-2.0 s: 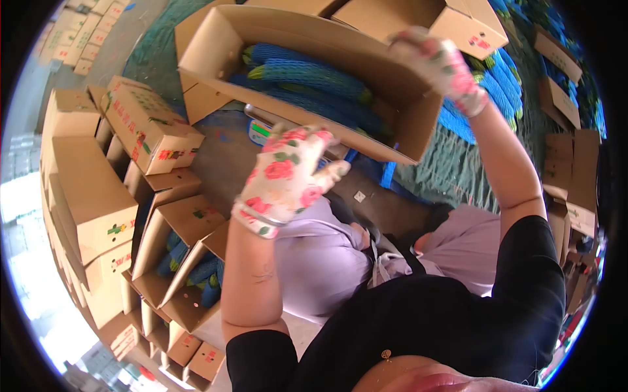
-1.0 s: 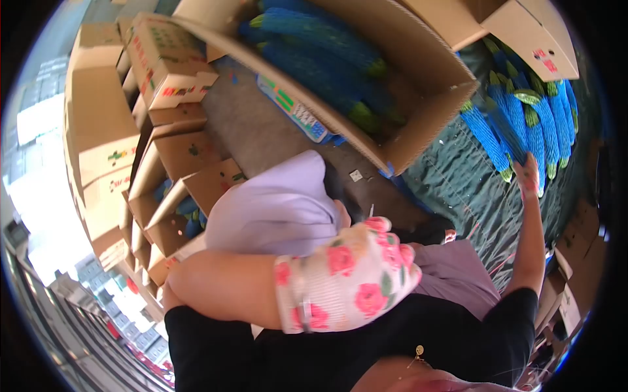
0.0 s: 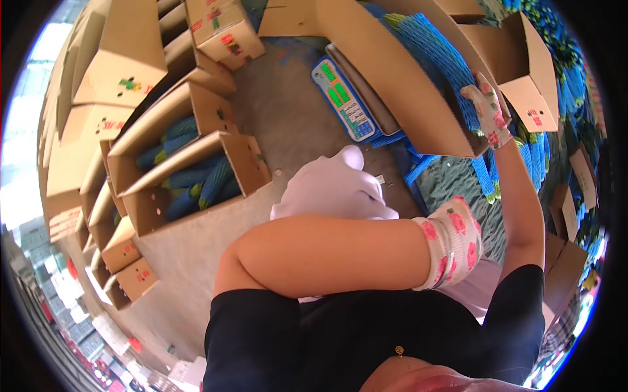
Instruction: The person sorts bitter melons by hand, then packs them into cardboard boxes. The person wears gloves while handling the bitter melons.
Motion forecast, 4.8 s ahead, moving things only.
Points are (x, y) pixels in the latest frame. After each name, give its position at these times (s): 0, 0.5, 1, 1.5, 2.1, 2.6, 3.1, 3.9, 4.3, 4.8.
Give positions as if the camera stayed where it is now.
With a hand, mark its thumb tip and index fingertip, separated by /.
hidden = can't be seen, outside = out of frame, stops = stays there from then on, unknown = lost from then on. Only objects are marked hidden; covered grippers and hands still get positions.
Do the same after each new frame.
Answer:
open cardboard box: (407, 73) (407, 73) (415, 55) (398, 74) (110, 183) (102, 236) (104, 232) (120, 198) stops
open cardboard box: (515, 71) (515, 71) (515, 71) (515, 71) (515, 71) (515, 71) (515, 71) (515, 71) (531, 74) (540, 67)
bitter melon in blue net: (442, 59) (524, 141) hidden hidden hidden hidden hidden hidden hidden hidden
left hand: (429, 264)/(441, 259) (453, 101)/(471, 84) (346, 16)/(348, 9) (331, 89)/(325, 77) (98, 262)/(92, 264) (103, 242)/(104, 251) (96, 198)/(91, 200) (278, 235)/(282, 231) (296, 249)/(301, 248) (332, 231)/(337, 230)
right hand: (466, 86)/(463, 71) (526, 179)/(521, 177) (492, 130)/(492, 124) (518, 115)/(516, 109) outside (299, 85)/(288, 70) (466, 135)/(457, 122) (518, 152)/(515, 144) (519, 83)/(515, 72) (568, 70)/(567, 67)

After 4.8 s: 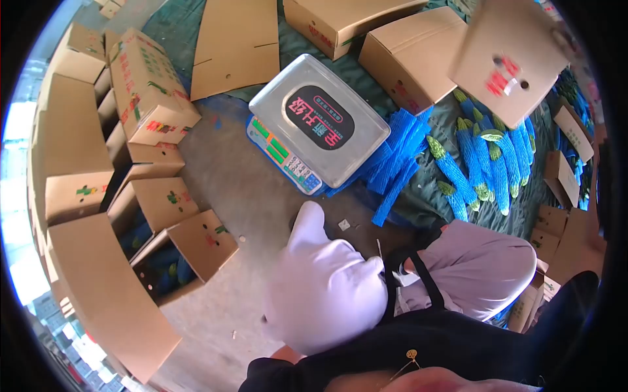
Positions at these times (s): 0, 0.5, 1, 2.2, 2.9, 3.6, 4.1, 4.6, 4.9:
open cardboard box: (510, 59) (332, 128) (327, 133) stops
bitter melon in blue net: hidden hidden hidden (567, 234) (311, 107) (507, 131) hidden hidden hidden
bitter melon in blue net: hidden hidden (534, 179) (527, 173) (324, 106) (315, 111) stops
bitter melon in blue net: hidden hidden hidden hidden hidden (520, 152) (507, 159) (474, 176) (481, 182)
left hand: (300, 294)/(305, 291) (200, 282)/(201, 269) (475, 271)/(479, 258) (540, 196)/(544, 164) (365, 164)/(328, 133) (516, 199)/(503, 182) (501, 159)/(497, 168) (474, 152)/(472, 160) (479, 158)/(479, 167)
right hand: (547, 44)/(543, 38) (454, 187)/(456, 182) (503, 187)/(504, 178) (558, 249)/(539, 209) (338, 138)/(334, 85) (519, 161)/(524, 150) (510, 183)/(517, 174) (499, 185)/(506, 173) (504, 178)/(503, 166)

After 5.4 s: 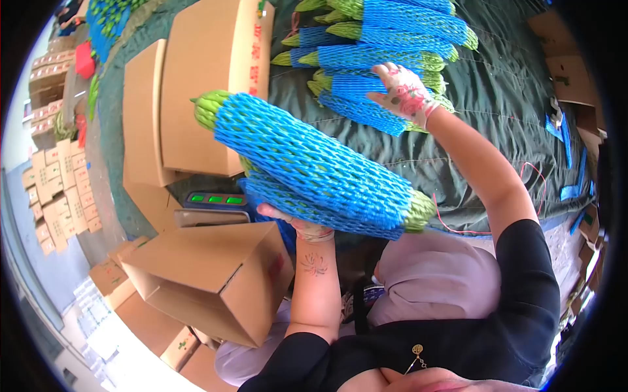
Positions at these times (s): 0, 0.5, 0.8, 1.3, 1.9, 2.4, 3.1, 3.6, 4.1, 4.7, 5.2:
bitter melon in blue net: (319, 208) (257, 364) (187, 374) (195, 361) (183, 364) (183, 360) (183, 364) (172, 382) (161, 336) (181, 332) (197, 328)
bitter melon in blue net: (312, 162) (182, 356) (155, 365) (170, 355) (155, 352) (190, 306) (226, 265) hidden hidden hidden hidden
bitter melon in blue net: (378, 90) (373, 71) (80, 325) (149, 328) (185, 376) (196, 318) (217, 248) hidden hidden hidden hidden
left hand: (260, 215)/(279, 152) outside/(113, 356) outside/(137, 388) outside/(160, 381) outside/(148, 372) (164, 377)/(155, 359) (166, 384)/(158, 365) (160, 386)/(149, 367) (165, 373)/(159, 360) (169, 373)/(165, 364) (169, 347)/(167, 334)
right hand: (372, 102)/(373, 78) (389, 104)/(379, 68) unknown

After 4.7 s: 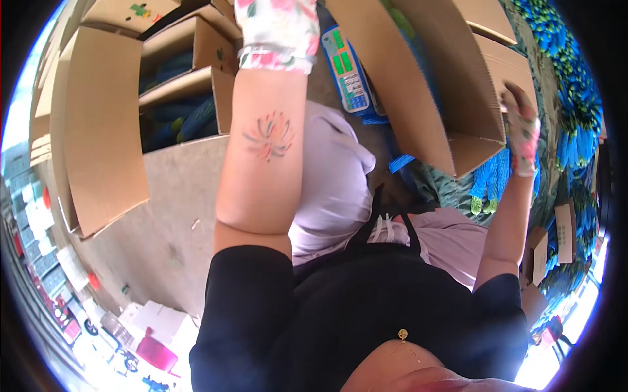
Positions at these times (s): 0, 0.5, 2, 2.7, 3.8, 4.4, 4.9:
bitter melon in blue net: (454, 62) (440, 80) hidden hidden hidden hidden hidden
bitter melon in blue net: hidden hidden hidden hidden (492, 71) (423, 39) (423, 39)
right hand: (507, 94)/(502, 85) (507, 185)/(506, 181) (513, 209)/(521, 207) (497, 201)/(504, 201) (494, 73)/(473, 48) (511, 93)/(506, 83) (490, 150)/(480, 145)

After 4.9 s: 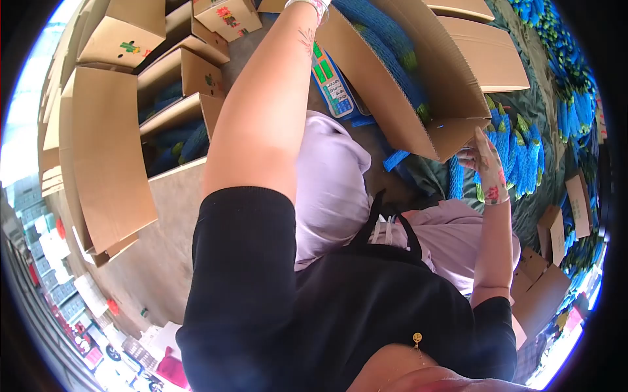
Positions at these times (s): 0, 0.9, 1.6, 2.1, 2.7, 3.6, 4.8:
open cardboard box: (402, 73) (381, 51) (369, 55) (349, 57) (372, 61) (388, 50) (125, 81)
bitter melon in blue net: (378, 29) (376, 40) (500, 152) (468, 169) (468, 169) hidden hidden
bitter melon in blue net: (533, 167) (533, 167) (533, 167) (536, 164) (558, 115) (90, 202) (90, 202)
left hand: outside (319, 11)/(312, 15) (310, 4)/(301, 5) (301, 2)/(292, 8) (315, 8)/(310, 18) (323, 1)/(322, 3) (122, 114)/(133, 88)
right hand: (476, 130)/(467, 127) (378, 33)/(389, 27) (503, 179)/(511, 167) (528, 185)/(538, 180) (541, 162)/(535, 137) (465, 134)/(463, 130) (369, 36)/(357, 22)

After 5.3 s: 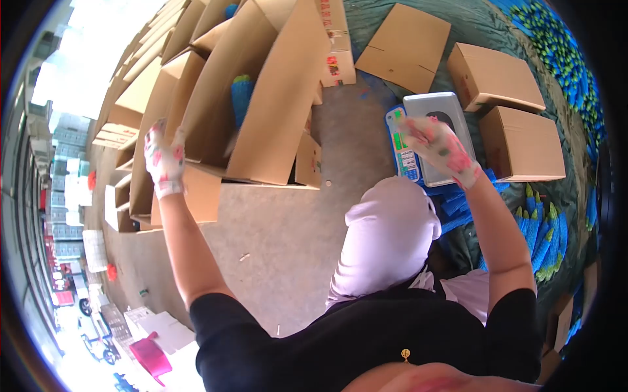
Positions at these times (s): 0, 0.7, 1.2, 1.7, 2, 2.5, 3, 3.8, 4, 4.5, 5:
open cardboard box: (167, 147) (155, 145) (148, 142) (148, 142) (148, 142) (148, 142) (148, 142) hidden hidden hidden hidden
open cardboard box: (255, 98) (219, 145) (201, 149) (211, 156) (211, 156) (210, 146) (213, 126) stops
cardboard box with red print: (522, 144) (522, 144) (522, 144) (522, 144) (522, 144) (522, 144) (522, 144) (520, 155) (527, 169) (526, 209) (473, 147)
left hand: (180, 129)/(165, 123) (178, 198)/(171, 205) (167, 226)/(169, 217) (275, 162)/(266, 147) (284, 206)/(280, 197) (254, 118)/(248, 115) (279, 140)/(276, 131) (393, 174)/(393, 173) (408, 151)/(409, 148) (536, 171)/(550, 170) (449, 155)/(451, 151)
right hand: (408, 139)/(398, 123) (249, 113)/(248, 113) (226, 122)/(220, 122) (449, 164)/(444, 144) (473, 189)/(467, 179) (498, 215)/(496, 201) (514, 223)/(511, 215) (516, 129)/(511, 119) (549, 163)/(548, 158) (574, 263)/(584, 252) (520, 188)/(521, 185)

